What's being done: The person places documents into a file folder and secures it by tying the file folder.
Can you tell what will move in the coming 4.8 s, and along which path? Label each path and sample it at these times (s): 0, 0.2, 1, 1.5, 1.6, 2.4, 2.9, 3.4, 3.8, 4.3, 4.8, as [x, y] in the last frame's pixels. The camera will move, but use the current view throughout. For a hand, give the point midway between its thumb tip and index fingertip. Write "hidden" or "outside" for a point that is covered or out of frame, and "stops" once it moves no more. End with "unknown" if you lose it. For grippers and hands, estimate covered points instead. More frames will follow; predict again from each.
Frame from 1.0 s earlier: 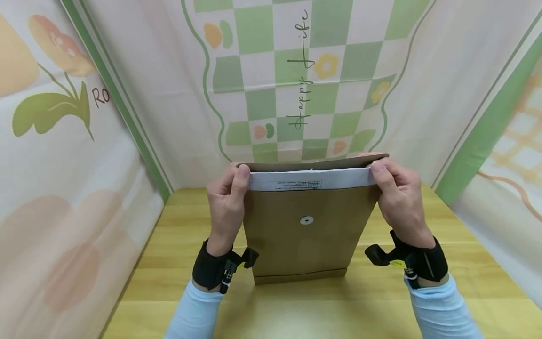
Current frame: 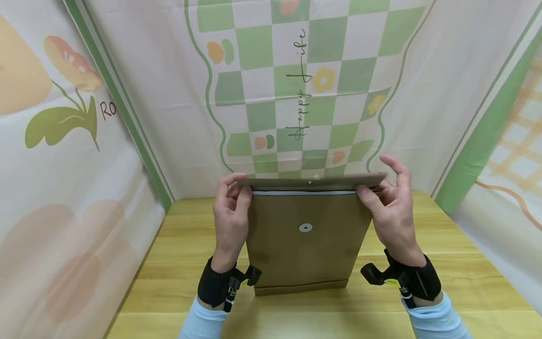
brown string-tie file folder: [305, 234] [305, 234] [304, 234] [304, 235] [304, 234] [301, 236] [306, 234] [306, 234] [307, 234] [312, 241] [314, 243]
left hand: [254, 183] [260, 185] [263, 190] [262, 199] [261, 200] [267, 196] [275, 201] [275, 200] [282, 208] [286, 219] [286, 220]
right hand: [380, 176] [371, 181] [374, 183] [368, 188] [366, 189] [360, 191] [328, 201] [313, 218] [316, 227] [313, 243] [319, 248]

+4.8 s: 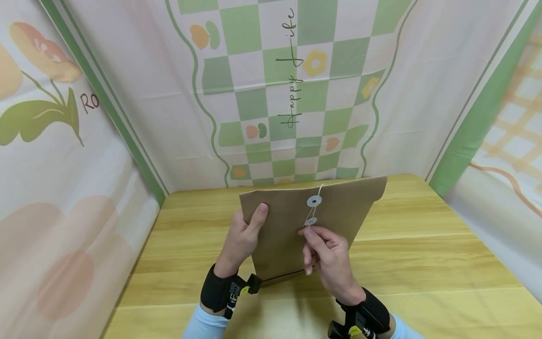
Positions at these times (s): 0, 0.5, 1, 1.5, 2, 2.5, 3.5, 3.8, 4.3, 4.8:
left hand: [278, 211] [279, 211] [278, 210] [278, 208] [280, 210] [283, 212] [291, 213] [295, 214] [297, 206] [294, 206]
right hand: [311, 237] [313, 244] [328, 237] [357, 218] [367, 195] [348, 175] [332, 176] [319, 181] [308, 196] [313, 213]

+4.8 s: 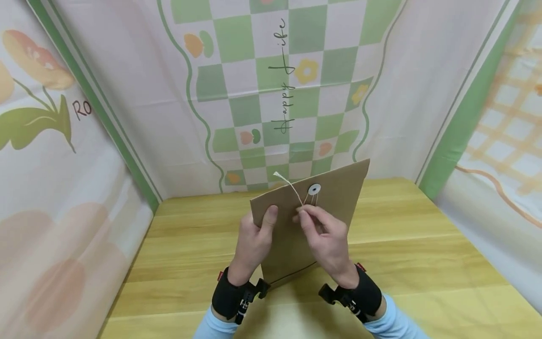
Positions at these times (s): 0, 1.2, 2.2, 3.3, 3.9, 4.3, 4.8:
brown string-tie file folder: [307, 228] [305, 226] [312, 237] [315, 244] [308, 218] [307, 199] [296, 244]
left hand: [288, 210] [286, 208] [290, 212] [289, 219] [277, 230] [247, 218] [246, 228]
right hand: [307, 216] [329, 224] [352, 201] [320, 200] [331, 171] [361, 162] [361, 221]

